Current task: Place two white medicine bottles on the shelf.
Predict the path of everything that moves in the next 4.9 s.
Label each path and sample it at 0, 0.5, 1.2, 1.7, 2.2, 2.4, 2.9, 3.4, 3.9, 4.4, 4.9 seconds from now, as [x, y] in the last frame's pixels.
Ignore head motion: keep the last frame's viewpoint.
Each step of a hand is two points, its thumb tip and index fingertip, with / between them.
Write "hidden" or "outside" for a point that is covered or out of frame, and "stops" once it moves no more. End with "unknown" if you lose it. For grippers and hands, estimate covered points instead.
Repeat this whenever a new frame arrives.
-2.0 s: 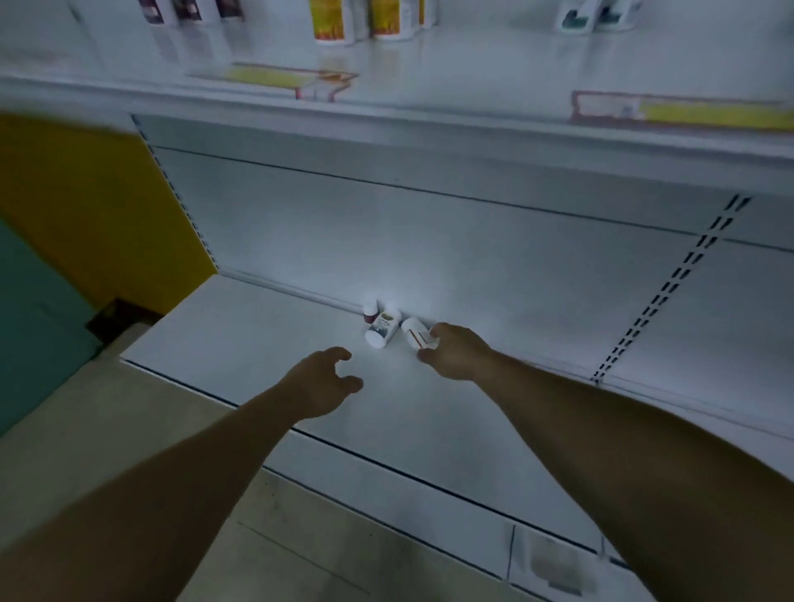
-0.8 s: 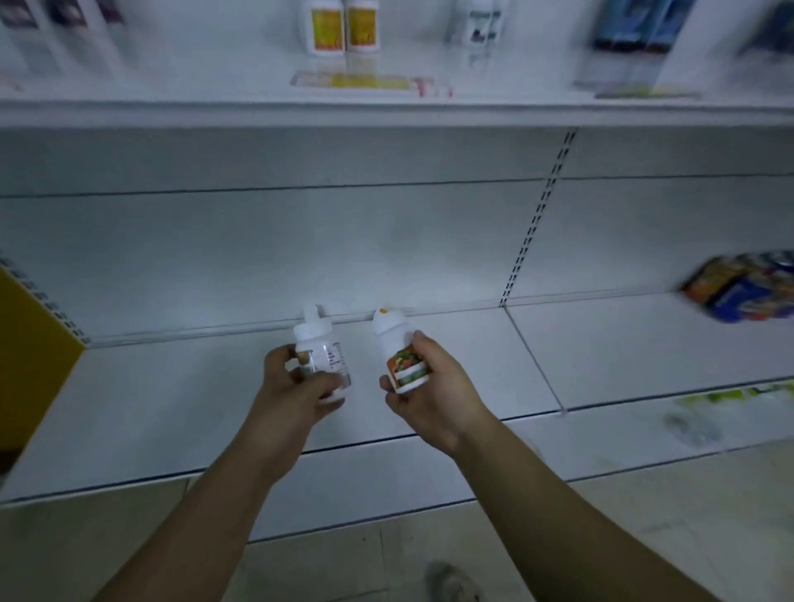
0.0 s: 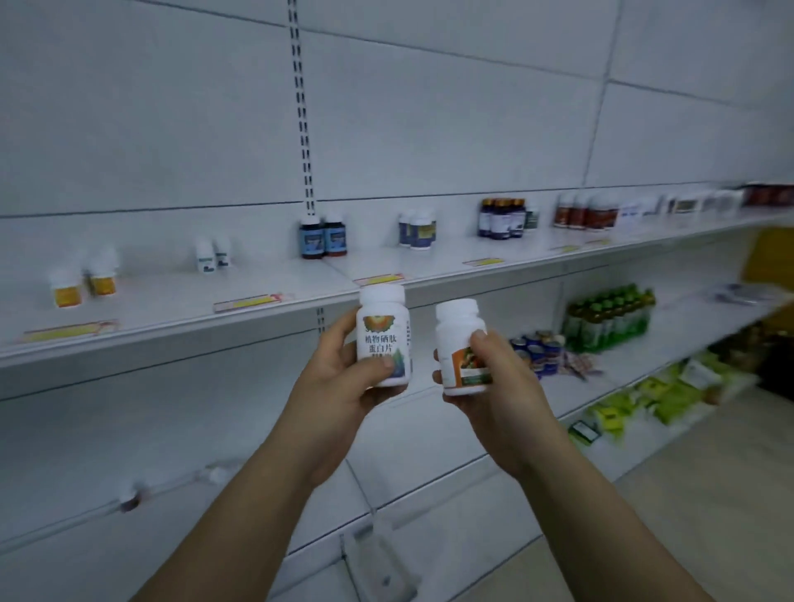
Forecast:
white bottle with gold emblem label: [383, 335] [661, 292] [697, 233] [767, 217] [717, 205] [710, 202] [707, 205] [696, 210] [693, 210] [666, 210] [645, 209]
white bottle with orange and green label: [462, 348] [725, 294] [744, 225] outside [743, 206] [730, 201] [718, 204] [701, 207] stops
left hand: [389, 363]/[376, 312] [667, 312]/[670, 257] [700, 244]/[703, 210] [773, 225]/[771, 199] [730, 211]/[714, 193] [723, 208]/[708, 191] [717, 211]/[704, 198] [704, 216]/[688, 201] [701, 216]/[686, 202] [672, 218]/[657, 204] [650, 216]/[634, 203]
right hand: [468, 335]/[451, 331] [726, 281]/[714, 266] [746, 212]/[742, 210] outside [742, 198]/[737, 196] [730, 194]/[725, 195] [717, 199]/[718, 196] [706, 204]/[698, 198] [702, 199]/[700, 188] [680, 216]/[664, 217] [676, 219]/[660, 219]

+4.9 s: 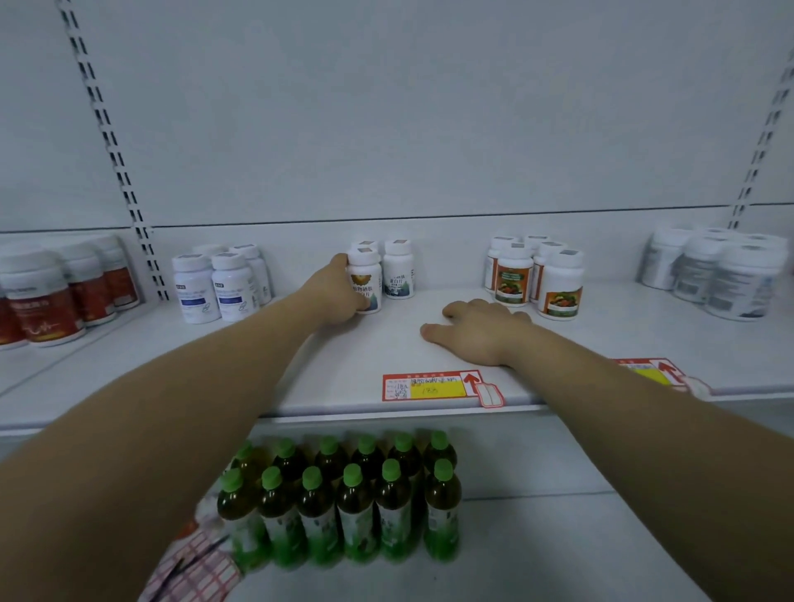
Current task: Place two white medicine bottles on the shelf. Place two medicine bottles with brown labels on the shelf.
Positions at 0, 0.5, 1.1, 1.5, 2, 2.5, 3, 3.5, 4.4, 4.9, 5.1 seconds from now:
left hand: [370, 302]/[351, 263] [358, 317]/[335, 281] outside unknown
right hand: [420, 325]/[445, 308] [418, 327]/[445, 309] outside outside outside outside outside outside outside outside outside

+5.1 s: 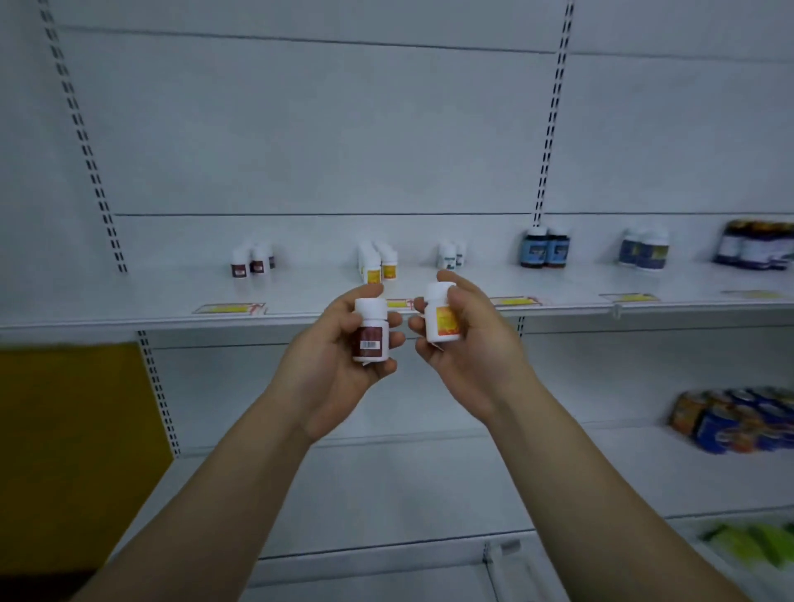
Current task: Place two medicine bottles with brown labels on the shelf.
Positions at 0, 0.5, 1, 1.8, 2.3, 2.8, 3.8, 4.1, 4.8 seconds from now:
small white bottle with brown label: [370, 330] [382, 295] [327, 282] [329, 280] [231, 274] [247, 265] [253, 260] stops
small white bottle with yellow label: [443, 312] [439, 275] [394, 274] [390, 269] stops
left hand: [363, 317]/[390, 287] [370, 302]/[386, 260] [330, 284]/[341, 265] [335, 285]/[332, 262] [239, 285]/[238, 256] [247, 272]/[252, 250] [241, 262]/[241, 245] [247, 266]/[238, 244] [245, 272]/[236, 256]
right hand: [441, 292]/[434, 273] [436, 260]/[425, 241] [390, 260]/[394, 251] [384, 268]/[391, 252] [263, 282]/[284, 273] [263, 284]/[289, 276] [263, 285]/[288, 277] [263, 284]/[287, 277] [268, 239]/[274, 245]

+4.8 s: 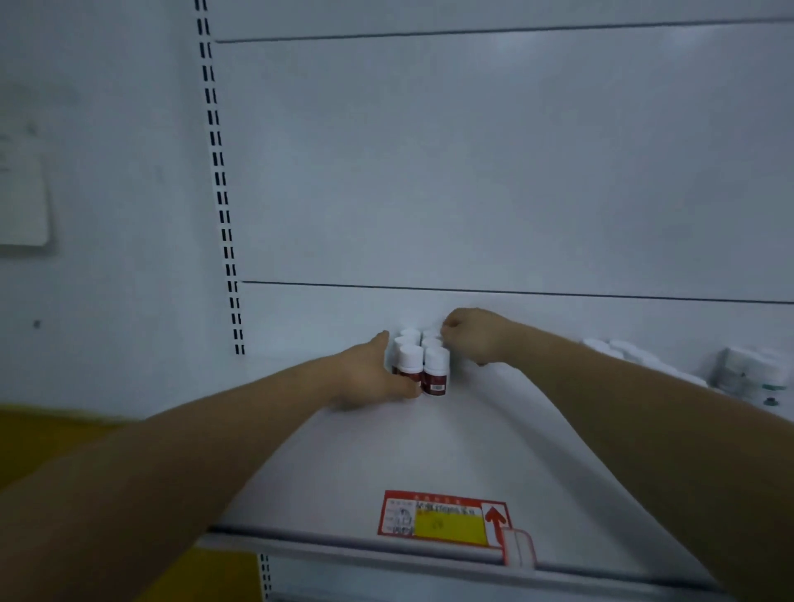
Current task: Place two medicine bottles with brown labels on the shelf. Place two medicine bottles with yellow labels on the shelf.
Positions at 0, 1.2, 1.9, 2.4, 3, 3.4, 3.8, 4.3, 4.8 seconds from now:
small white bottle with brown label: [409, 369] [410, 368] [411, 367] [412, 369] [410, 367] [411, 367] [425, 370] [444, 373] [444, 373]
left hand: [415, 385]/[406, 360] [428, 385]/[418, 338] [413, 386]/[410, 327] [418, 389]/[406, 357] [417, 377]/[407, 372] [423, 383]/[407, 375] [535, 380]/[507, 317] [679, 402]/[628, 345] [679, 424]/[634, 351]
right hand: [442, 326]/[444, 332] [441, 333]/[439, 353] [447, 333]/[438, 339] [463, 342]/[453, 342] [459, 326]/[464, 329] [458, 331]/[468, 330] [577, 307]/[590, 297] [624, 340]/[613, 337] [636, 332]/[623, 340]

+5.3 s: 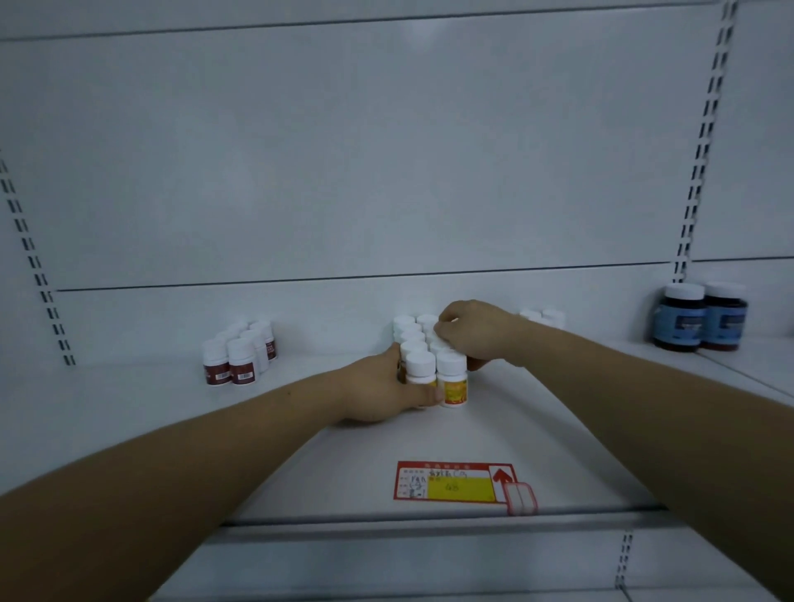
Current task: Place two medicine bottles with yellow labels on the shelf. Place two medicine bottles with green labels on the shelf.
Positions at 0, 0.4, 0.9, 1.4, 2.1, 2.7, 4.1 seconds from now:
left hand: [447, 390]/[434, 335] [449, 388]/[441, 338] [433, 366]/[411, 324] [395, 349]/[409, 323] [395, 389]/[408, 313] [428, 382]/[412, 318] [544, 347]/[529, 350]
right hand: [438, 321]/[438, 330] [438, 326]/[435, 334] [443, 312]/[442, 310] [440, 315]/[431, 313] [433, 319]/[431, 318] [434, 319]/[434, 327] [554, 322]/[546, 307]

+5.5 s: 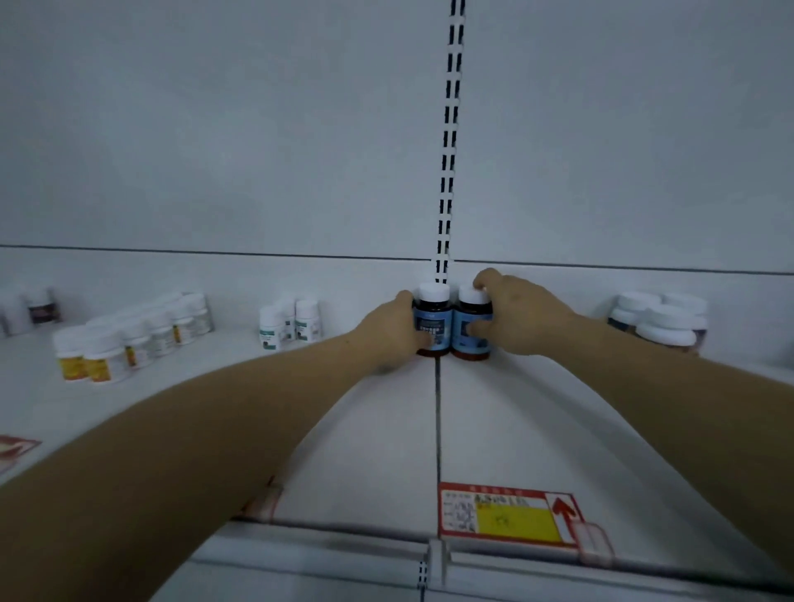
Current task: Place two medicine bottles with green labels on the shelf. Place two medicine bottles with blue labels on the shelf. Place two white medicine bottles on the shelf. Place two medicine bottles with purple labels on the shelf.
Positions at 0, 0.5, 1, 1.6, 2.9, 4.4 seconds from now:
white bottle with navy and yellow label: [666, 329] [666, 329] [666, 329] [668, 350] [682, 355] [682, 355]
white bottle with navy and yellow label: [686, 314] [693, 325] [700, 335] [683, 334] [693, 336] [693, 336]
left hand: [434, 336]/[417, 316] [449, 317]/[436, 277] [633, 375]/[583, 310] [687, 371]/[663, 330] outside outside
right hand: [468, 323]/[478, 291] [512, 293]/[529, 248] [701, 320]/[694, 270] [682, 335]/[679, 304] outside outside

